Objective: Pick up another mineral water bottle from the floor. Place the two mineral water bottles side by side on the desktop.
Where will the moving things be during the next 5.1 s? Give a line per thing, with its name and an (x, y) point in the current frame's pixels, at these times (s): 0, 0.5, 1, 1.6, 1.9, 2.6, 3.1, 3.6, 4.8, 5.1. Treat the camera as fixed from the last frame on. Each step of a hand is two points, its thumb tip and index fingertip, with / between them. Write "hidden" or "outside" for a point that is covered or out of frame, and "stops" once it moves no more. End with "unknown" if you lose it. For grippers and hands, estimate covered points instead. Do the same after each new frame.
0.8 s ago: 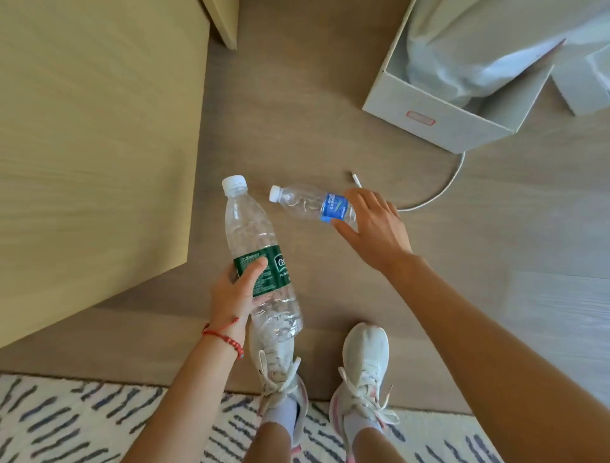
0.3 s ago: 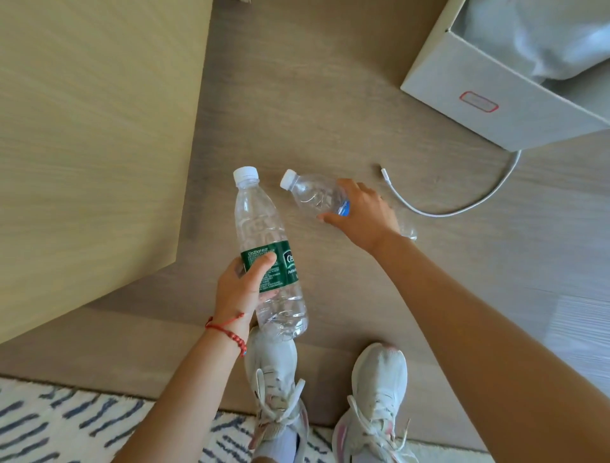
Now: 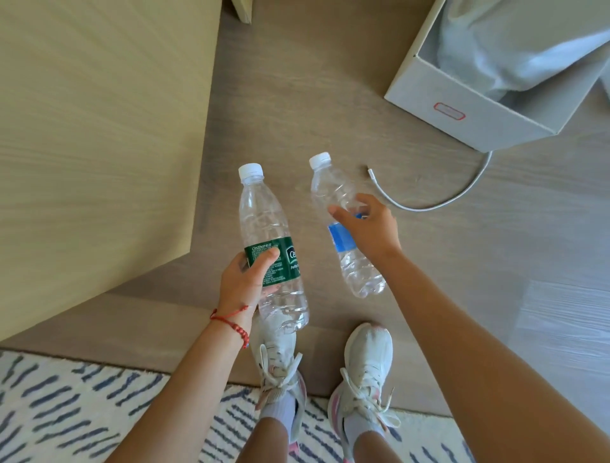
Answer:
clear water bottle with green label: (272, 253) (285, 306) hidden hidden hidden hidden hidden hidden hidden hidden
clear water bottle with blue label: (346, 226) (512, 282) hidden hidden hidden hidden hidden hidden hidden hidden
left hand: (277, 248)/(271, 246) (313, 311)/(287, 284) unknown
right hand: (329, 204)/(352, 193) (546, 201)/(485, 204) unknown

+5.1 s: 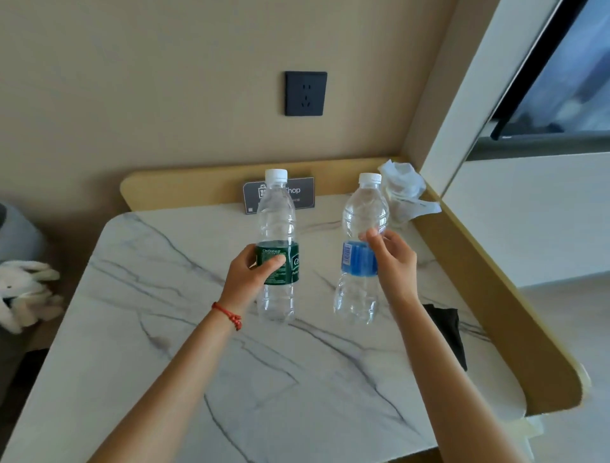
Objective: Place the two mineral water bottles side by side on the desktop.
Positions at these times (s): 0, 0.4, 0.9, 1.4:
clear water bottle with green label: (277, 251) (283, 215) (282, 195) (288, 189)
clear water bottle with blue label: (361, 251) (351, 208) (339, 188) (336, 183)
left hand: (285, 257)/(277, 250) (294, 221)/(282, 213) (291, 207)/(277, 191) (296, 201)/(282, 185)
right hand: (369, 230)/(366, 239) (354, 196)/(358, 203) (335, 194)/(346, 177) (329, 193)/(344, 174)

